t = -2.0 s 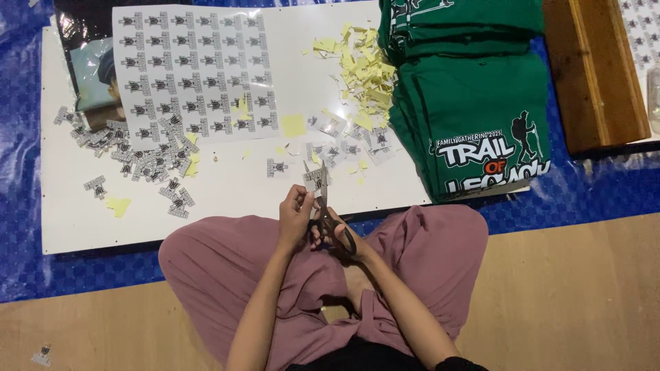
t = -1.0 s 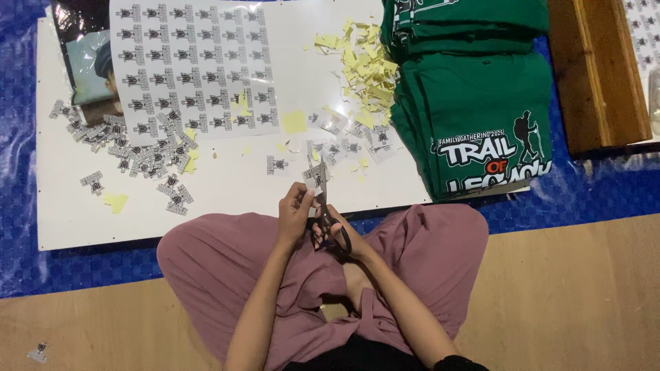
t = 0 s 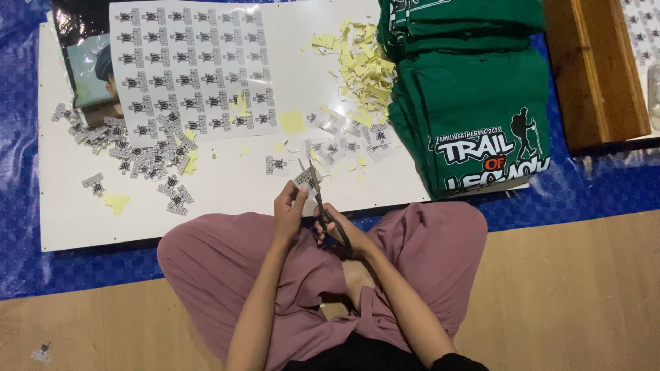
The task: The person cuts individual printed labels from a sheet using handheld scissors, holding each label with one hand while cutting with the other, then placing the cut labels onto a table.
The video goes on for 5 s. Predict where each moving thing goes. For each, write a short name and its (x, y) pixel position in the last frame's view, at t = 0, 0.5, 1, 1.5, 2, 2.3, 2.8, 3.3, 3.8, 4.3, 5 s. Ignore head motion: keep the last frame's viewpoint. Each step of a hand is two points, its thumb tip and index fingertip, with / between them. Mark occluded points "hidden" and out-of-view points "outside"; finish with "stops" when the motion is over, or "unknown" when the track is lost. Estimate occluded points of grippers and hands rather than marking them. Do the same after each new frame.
black-handled metal scissors: (321, 203) (359, 187) (342, 197) (344, 191) (368, 186) (336, 197) (317, 209) stops
small printed logo label: (307, 180) (330, 195) (306, 193) (314, 197) (296, 190) (299, 192) (299, 193) (310, 203) (313, 206) (313, 207) (320, 205)
left hand: (304, 191)/(304, 196) (331, 204)/(328, 204) (311, 185)/(308, 190) (319, 193)/(316, 195) (298, 184)/(297, 187) (296, 186)/(299, 193) (300, 189)/(304, 200) (311, 195)/(314, 202) (311, 198)/(311, 207) (311, 201)/(310, 211) (320, 201)/(320, 214)
right hand: (328, 225)/(308, 219) (337, 201)/(348, 190) (326, 212)/(335, 196) (326, 207)/(335, 194) (351, 189)/(360, 182) (326, 208)/(326, 199) (314, 229)/(308, 219) (319, 226)/(311, 199) (323, 228)/(314, 200) (324, 231)/(311, 203) (322, 231)/(313, 208)

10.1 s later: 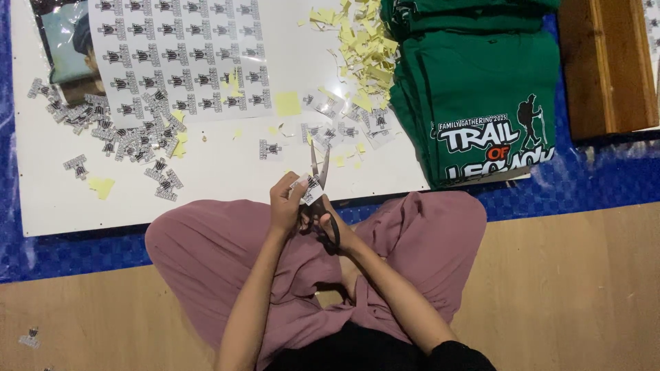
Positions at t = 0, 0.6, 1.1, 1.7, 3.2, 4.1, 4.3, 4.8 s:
black-handled metal scissors: (319, 196) (317, 196) (315, 197) (313, 197) (316, 196) (330, 186) (321, 190) (330, 190)
small printed logo label: (308, 189) (302, 182) (299, 180) (296, 180) (300, 177) (294, 172) (297, 174) (302, 178)
left hand: (306, 181)/(305, 194) (298, 176)/(296, 191) (293, 172)/(290, 190) (291, 171)/(286, 189) (310, 179)/(304, 190) (294, 172)/(298, 185) (295, 173)/(298, 179) (303, 180)/(301, 162)
right hand: (323, 215)/(320, 190) (323, 218)/(299, 207) (322, 219)/(301, 211) (318, 220)/(300, 212) (323, 217)/(303, 208) (335, 201)/(314, 190) (321, 206)/(308, 195) (319, 209)/(318, 191)

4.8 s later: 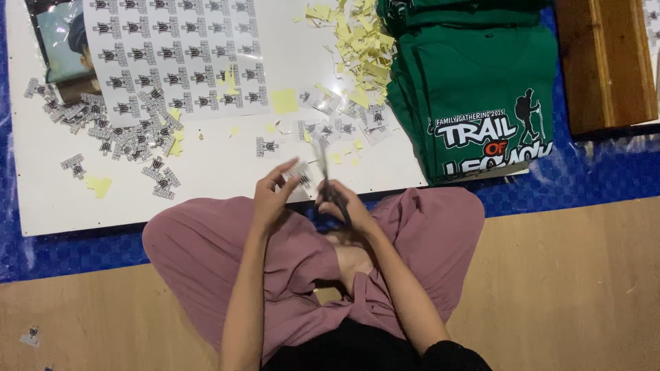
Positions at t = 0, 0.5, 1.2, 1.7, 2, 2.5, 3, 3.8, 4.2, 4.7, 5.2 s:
black-handled metal scissors: (328, 188) (353, 174) (318, 189) stops
small printed logo label: (300, 175) (327, 184) (301, 166) stops
left hand: (301, 178)/(299, 160) (330, 192)/(323, 195) (303, 176)/(301, 182) stops
right hand: (317, 206)/(316, 188) (330, 185)/(343, 176) (317, 214)/(313, 206) (318, 214)/(312, 206) (319, 213)/(312, 208) (320, 214)/(311, 208) (322, 213)/(311, 209) (329, 211)/(308, 209) stops

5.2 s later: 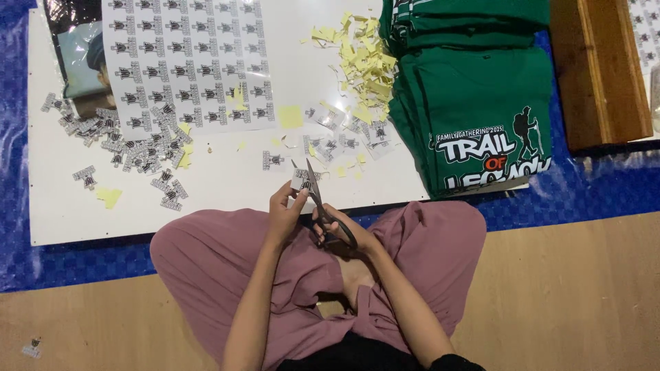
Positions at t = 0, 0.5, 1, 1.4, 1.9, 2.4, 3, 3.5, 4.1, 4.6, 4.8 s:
left hand: (305, 191)/(305, 196) (306, 190)/(305, 195) (309, 190)/(307, 194) (309, 192)/(308, 196) (311, 190)/(309, 195) (311, 190)/(309, 196) (311, 190)/(309, 197) (317, 196)/(313, 202) (314, 193)/(309, 203) (313, 194)/(312, 201) (317, 193)/(319, 195)
right hand: (332, 222)/(309, 223) (328, 224)/(309, 223) (327, 224)/(307, 218) (327, 224)/(307, 217) (326, 222)/(308, 216) (322, 222)/(307, 217) (321, 223)/(307, 215) (327, 222)/(306, 215) (330, 220)/(306, 209) (332, 220)/(308, 213) (330, 219)/(308, 214)

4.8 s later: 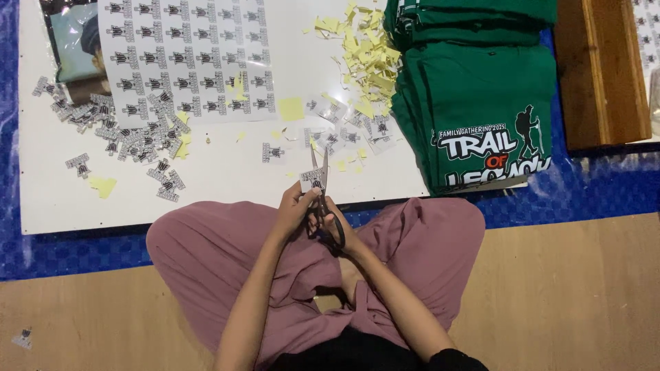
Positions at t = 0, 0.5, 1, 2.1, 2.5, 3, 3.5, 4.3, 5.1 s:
black-handled metal scissors: (322, 197) (321, 197) (320, 198) (318, 199) (317, 200) (319, 200) (319, 200) (347, 190) (320, 199)
small printed logo label: (312, 180) (313, 182) (311, 183) (316, 190) (315, 191) (318, 190) (320, 190) (322, 189) (297, 172)
left hand: (318, 188)/(320, 190) (317, 188)/(316, 194) (314, 189)/(312, 197) (314, 187)/(308, 200) (313, 187)/(306, 201) (314, 185)/(307, 199) (317, 187)/(310, 202) (320, 186)/(312, 198) (298, 175)/(299, 189)
right hand: (331, 214)/(309, 209) (332, 217)/(309, 210) (327, 215)/(310, 213) (313, 227)/(302, 203) (329, 220)/(305, 197) (327, 219)/(309, 201) (321, 219)/(304, 207) (321, 205)/(333, 192) (315, 225)/(312, 208)

